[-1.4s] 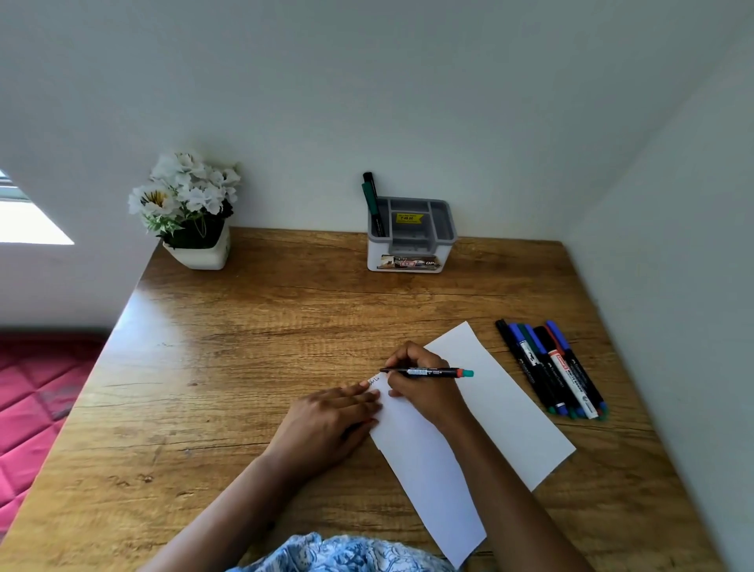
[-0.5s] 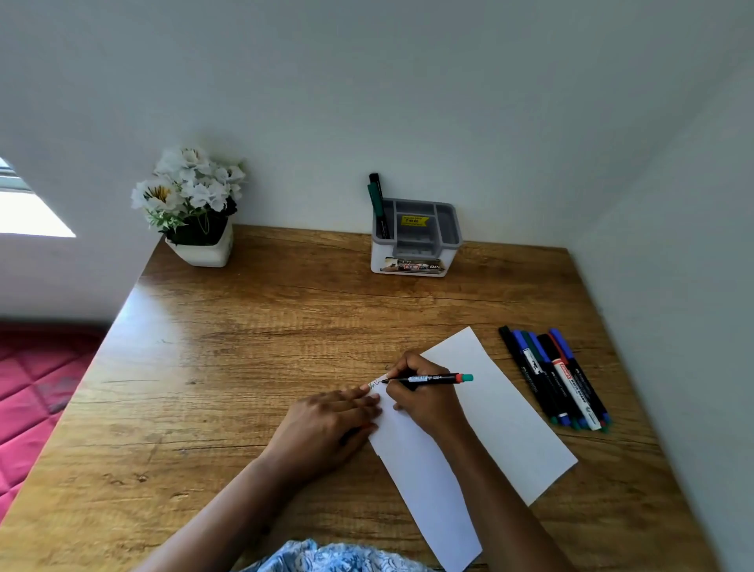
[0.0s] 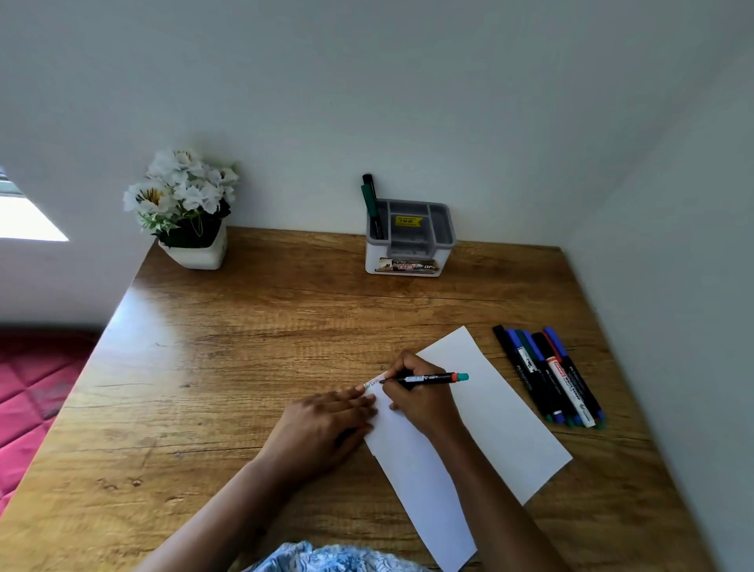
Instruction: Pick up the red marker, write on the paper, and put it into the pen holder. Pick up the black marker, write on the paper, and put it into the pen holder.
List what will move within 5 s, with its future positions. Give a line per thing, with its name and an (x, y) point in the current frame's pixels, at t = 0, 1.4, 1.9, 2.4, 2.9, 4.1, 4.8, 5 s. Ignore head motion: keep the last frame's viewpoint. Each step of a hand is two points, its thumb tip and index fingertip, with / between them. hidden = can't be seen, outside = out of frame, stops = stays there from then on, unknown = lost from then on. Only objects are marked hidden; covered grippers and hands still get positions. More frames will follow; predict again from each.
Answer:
red marker: (426, 379) (459, 362) (422, 383) (401, 379) (389, 346) (380, 202) (373, 210) (373, 210)
red marker cap: hidden (346, 389) (337, 343) (360, 345) (354, 318) (378, 185) (368, 196) (368, 196)
left hand: (366, 428)/(376, 413) (361, 385)/(371, 374) (317, 316)/(343, 309) (345, 322)/(369, 316) (338, 300)/(365, 286) (398, 257)/(371, 222) (385, 366)/(378, 324) (387, 382)/(390, 343)
right hand: (384, 378)/(386, 378) (406, 358)/(410, 355) (386, 371)/(391, 362) (369, 369)/(378, 363) (396, 346)/(389, 327) (378, 210)/(387, 207) (462, 317)/(465, 316) (511, 353)/(517, 346)

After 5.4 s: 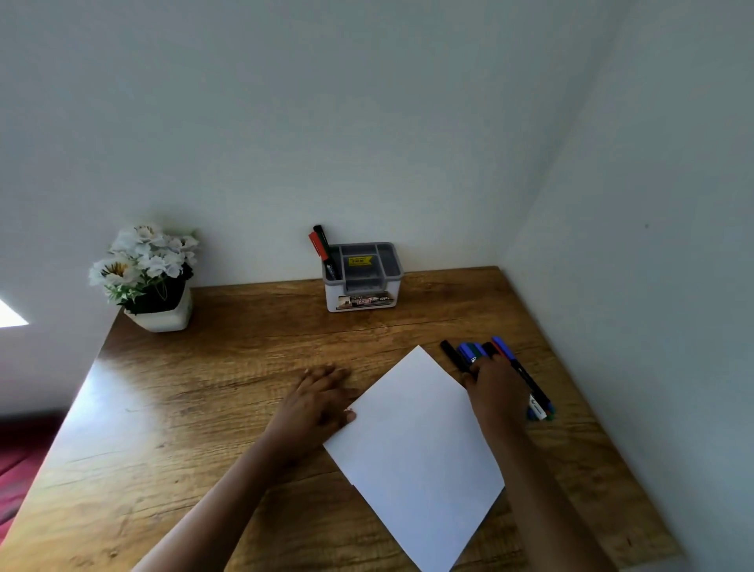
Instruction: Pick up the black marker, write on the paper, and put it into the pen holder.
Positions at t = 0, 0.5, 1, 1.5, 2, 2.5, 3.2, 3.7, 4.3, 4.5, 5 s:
black marker: (465, 369) (376, 415) (338, 424) (371, 425) (407, 366) (383, 382) (378, 381) stops
black marker cap: (450, 350) (355, 373) (330, 378) (239, 326) hidden hidden hidden hidden hidden hidden hidden
left hand: (357, 414)/(359, 389) (321, 364)/(341, 361) (321, 360)/(330, 362) (227, 311)/(236, 311) (359, 450)/(368, 435) stops
right hand: (469, 372)/(477, 364) (376, 399)/(382, 392) (343, 394)/(345, 383) (382, 414)/(379, 391) (386, 368)/(383, 383) (359, 408)/(360, 403) (354, 408)/(358, 405) (356, 407)/(359, 403) (360, 405)/(361, 402) stops

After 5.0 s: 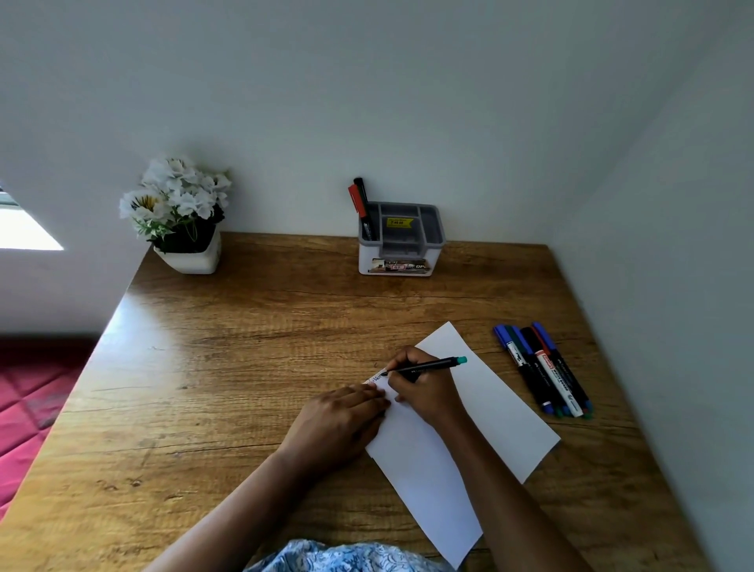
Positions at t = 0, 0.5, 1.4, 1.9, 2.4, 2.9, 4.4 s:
black marker: (425, 367) (426, 366) (446, 356) (463, 349) (463, 336) (457, 343) (376, 206)
black marker cap: hidden hidden hidden (369, 355) (391, 314) (412, 326) (374, 186)
left hand: (379, 422)/(387, 408) (379, 422)/(387, 408) (380, 421)/(390, 405) (372, 334)/(376, 333) (376, 303)/(394, 304) (395, 319)/(418, 320) (383, 260)/(368, 244)
right hand: (388, 371)/(387, 368) (389, 369)/(390, 367) (408, 352)/(402, 346) (439, 335)/(433, 337) (433, 324)/(436, 327) (425, 331)/(432, 333) (374, 222)/(386, 211)

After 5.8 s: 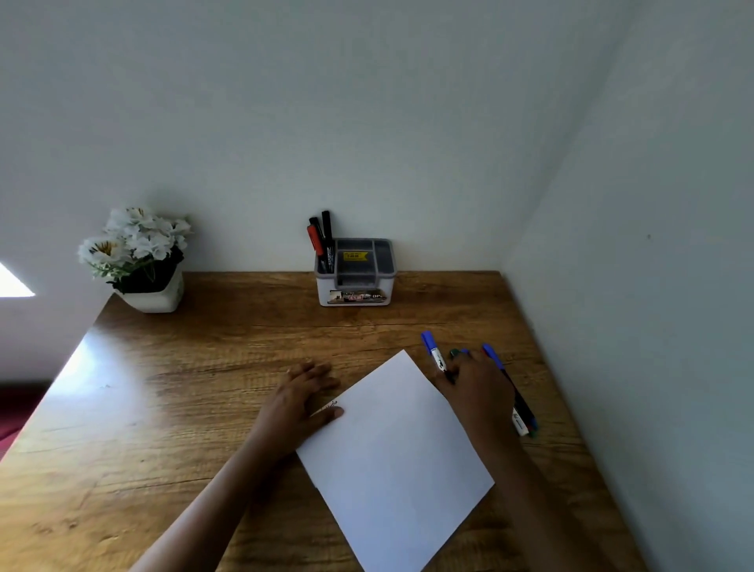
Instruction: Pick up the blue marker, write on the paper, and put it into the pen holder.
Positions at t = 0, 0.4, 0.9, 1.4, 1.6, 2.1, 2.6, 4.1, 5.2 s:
blue marker with white label: (447, 370) (362, 384) (339, 376) (359, 422) (380, 414) (383, 378) (374, 398) (372, 395) (379, 393)
blue marker cap: (429, 340) (338, 362) (319, 353) (237, 312) (285, 359) hidden hidden hidden hidden
left hand: (342, 407)/(339, 377) (331, 349)/(345, 349) (315, 340)/(332, 346) (224, 300)/(241, 300) (290, 346)/(300, 353) (326, 448)/(335, 424) stops
right hand: (436, 369)/(449, 367) (354, 389)/(363, 374) (327, 370)/(332, 354) (346, 409)/(346, 418) (372, 394)/(368, 375) (362, 376)/(357, 381) (348, 401)/(348, 395) (349, 398)/(349, 391) (354, 392)/(355, 386)

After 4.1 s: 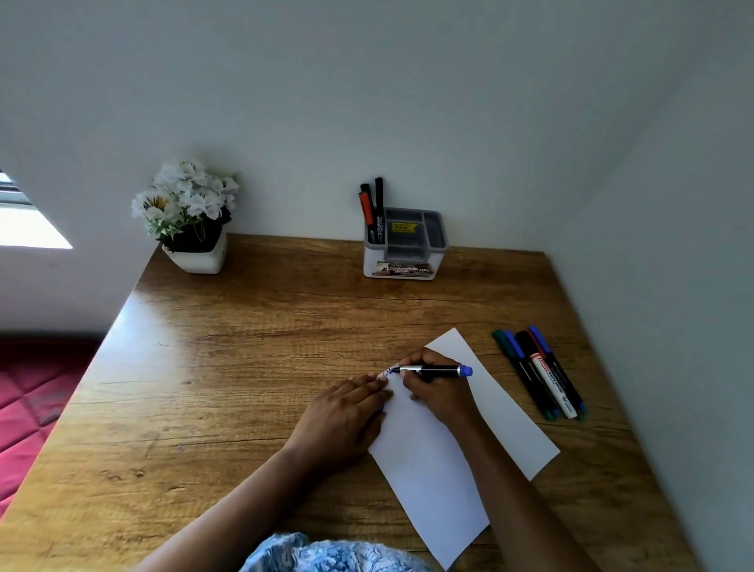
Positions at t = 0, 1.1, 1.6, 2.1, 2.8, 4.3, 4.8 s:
blue marker with white label: (431, 370) (436, 368) (436, 370) (437, 368) (461, 349) (394, 331) (402, 297)
blue marker cap: hidden hidden hidden hidden (375, 381) (348, 308) (348, 289)
left hand: (382, 415)/(388, 394) (381, 416)/(387, 394) (381, 416)/(387, 394) (381, 416)/(387, 396) (380, 379)/(385, 365) (338, 293)/(369, 293) (333, 279)/(358, 275)
right hand: (400, 370)/(401, 364) (405, 365)/(406, 359) (405, 367)/(407, 362) (406, 365)/(408, 360) (423, 344)/(423, 342) (365, 328)/(377, 314) (383, 282)/(383, 281)

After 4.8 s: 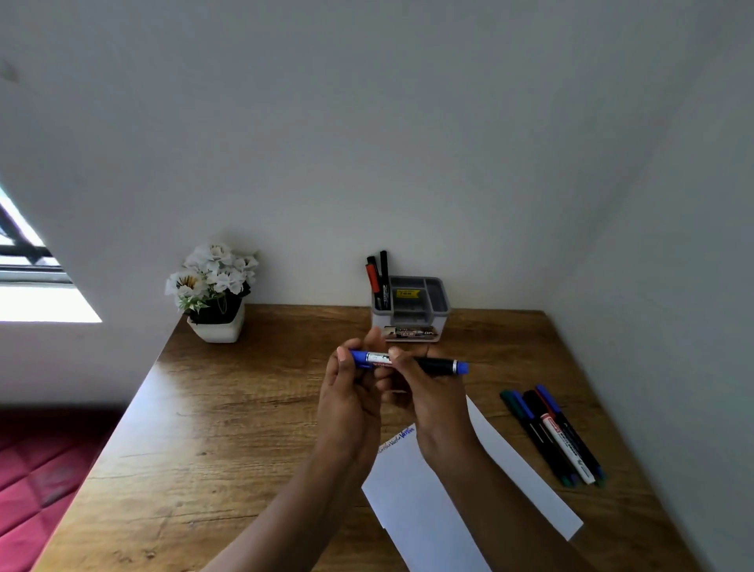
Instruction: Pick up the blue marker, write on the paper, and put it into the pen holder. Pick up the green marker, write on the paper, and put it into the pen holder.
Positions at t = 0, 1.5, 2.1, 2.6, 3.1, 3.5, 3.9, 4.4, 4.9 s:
blue marker with white label: (409, 363) (380, 296) stops
green marker: (534, 438) (534, 438) (534, 438) (534, 427) (469, 433) (441, 434) (449, 399) (479, 424) (497, 398)
blue marker cap: (359, 357) (379, 281) stops
green marker cap: (511, 402) hidden hidden (513, 403) (436, 403) (405, 409) (407, 379) (369, 376) (420, 470)
left hand: (345, 348)/(368, 344) (383, 328)/(382, 310) (385, 420)/(376, 387) (386, 465)/(389, 424) (392, 432)/(396, 414) (394, 391)/(414, 393) (395, 359)/(414, 361) (358, 353)/(376, 358) (415, 475)/(415, 457)
right hand: (391, 350)/(391, 349) (373, 301)/(384, 279) (477, 390)/(479, 380) (533, 429)/(543, 418) (451, 431)/(458, 427) (408, 429)/(410, 416) (411, 393)/(408, 407) (443, 410)/(438, 390) (448, 393)/(449, 402)

